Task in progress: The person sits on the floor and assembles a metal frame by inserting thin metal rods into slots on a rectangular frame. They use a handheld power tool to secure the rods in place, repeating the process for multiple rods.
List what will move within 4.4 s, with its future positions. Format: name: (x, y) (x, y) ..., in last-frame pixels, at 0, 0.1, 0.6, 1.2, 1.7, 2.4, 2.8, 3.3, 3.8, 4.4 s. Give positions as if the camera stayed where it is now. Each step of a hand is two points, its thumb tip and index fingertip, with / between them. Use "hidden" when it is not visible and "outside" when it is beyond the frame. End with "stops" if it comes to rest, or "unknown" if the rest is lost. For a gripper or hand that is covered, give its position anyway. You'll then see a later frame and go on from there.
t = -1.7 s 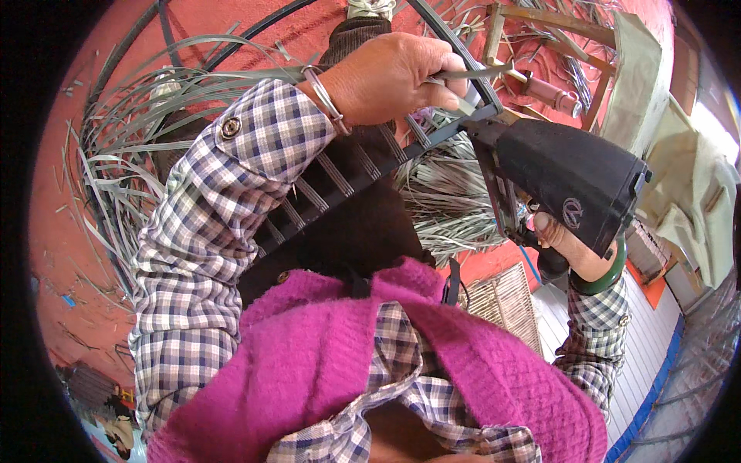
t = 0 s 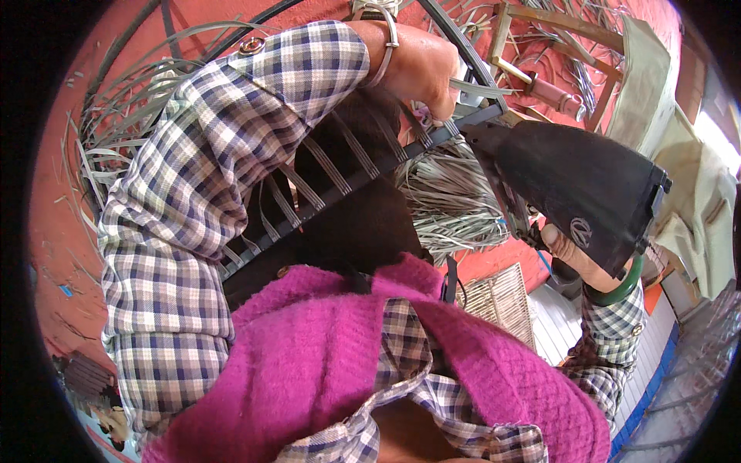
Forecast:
black pneumatic staple gun: (567, 188) (563, 187) (551, 176) (598, 184) (597, 188) (591, 183) (570, 173) (607, 159) (646, 142) (640, 119)
small bunch of long gray plastic strips: (461, 87) (460, 88) (452, 96) (476, 52) (472, 53) (475, 60) (458, 67) (454, 59) (411, 47) outside
left hand: (435, 110)/(425, 106) (434, 111)/(424, 104) (431, 119)/(424, 112) (497, 56)/(485, 82) (481, 82)/(470, 90) (461, 91)/(446, 89) (445, 99)/(432, 97) (450, 77)/(435, 81) (417, 67)/(405, 67) outside
right hand: (540, 235)/(548, 194) (544, 234)/(543, 203) (540, 233)/(537, 200) (577, 228)/(579, 192) (572, 229)/(578, 191) (566, 229)/(572, 190) (549, 216)/(554, 176) (593, 214)/(589, 189) (636, 153)/(647, 157) (633, 128)/(651, 129)

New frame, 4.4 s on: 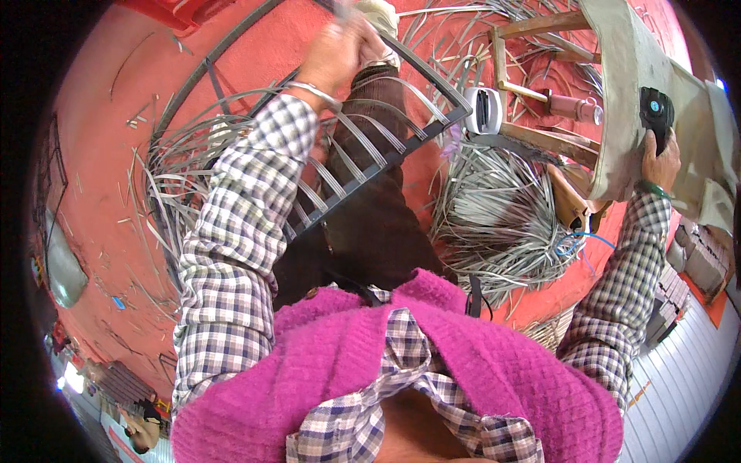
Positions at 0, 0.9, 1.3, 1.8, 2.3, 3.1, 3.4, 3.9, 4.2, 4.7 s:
dark metal frame with gray strips attached: (313, 122) (313, 122) (313, 122) (313, 122) (313, 122) (313, 122) (313, 122) (230, 153) (260, 120) (264, 115)
small bunch of long gray plastic strips: (345, 17) (454, 161) (366, 227) (377, 77) (486, 137) (262, 241) (198, 391) hidden hidden hidden
left hand: (359, 15)/(370, 40) (325, 161)/(327, 148) (73, 234)/(75, 227) (133, 43)/(137, 28) (335, 142)/(333, 127) (74, 229)/(79, 239) (130, 430)/(130, 426) (210, 403)/(208, 402) (251, 323)/(252, 324) (176, 285)/(189, 274)
right hand: (649, 130)/(668, 125) (601, 181)/(587, 177) (643, 243)/(640, 239) (630, 237)/(623, 233) (584, 214)/(569, 211) (490, 217)/(475, 235) (385, 245)/(383, 256) (269, 247)/(254, 225) (315, 184)/(301, 165) (345, 169)/(333, 144)

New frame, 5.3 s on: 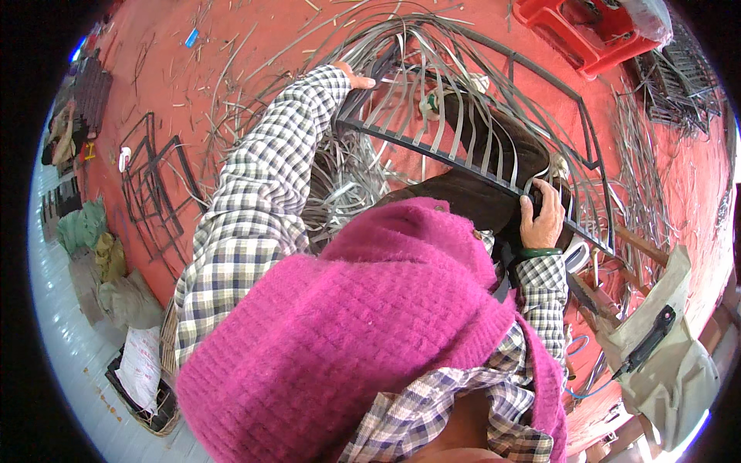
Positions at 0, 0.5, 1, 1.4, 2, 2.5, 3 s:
left hand: (363, 81)/(338, 67) (382, 71)/(372, 58) (387, 108)/(379, 63) (392, 116)/(398, 64) (401, 137)/(390, 121) (406, 135)/(399, 120) (466, 135)/(473, 136)
right hand: (525, 198)/(538, 181) (522, 195)/(535, 180) (522, 196)/(535, 181) (520, 196)/(534, 181) (511, 193)/(521, 174) (456, 173)/(474, 157) (431, 178)/(447, 154)

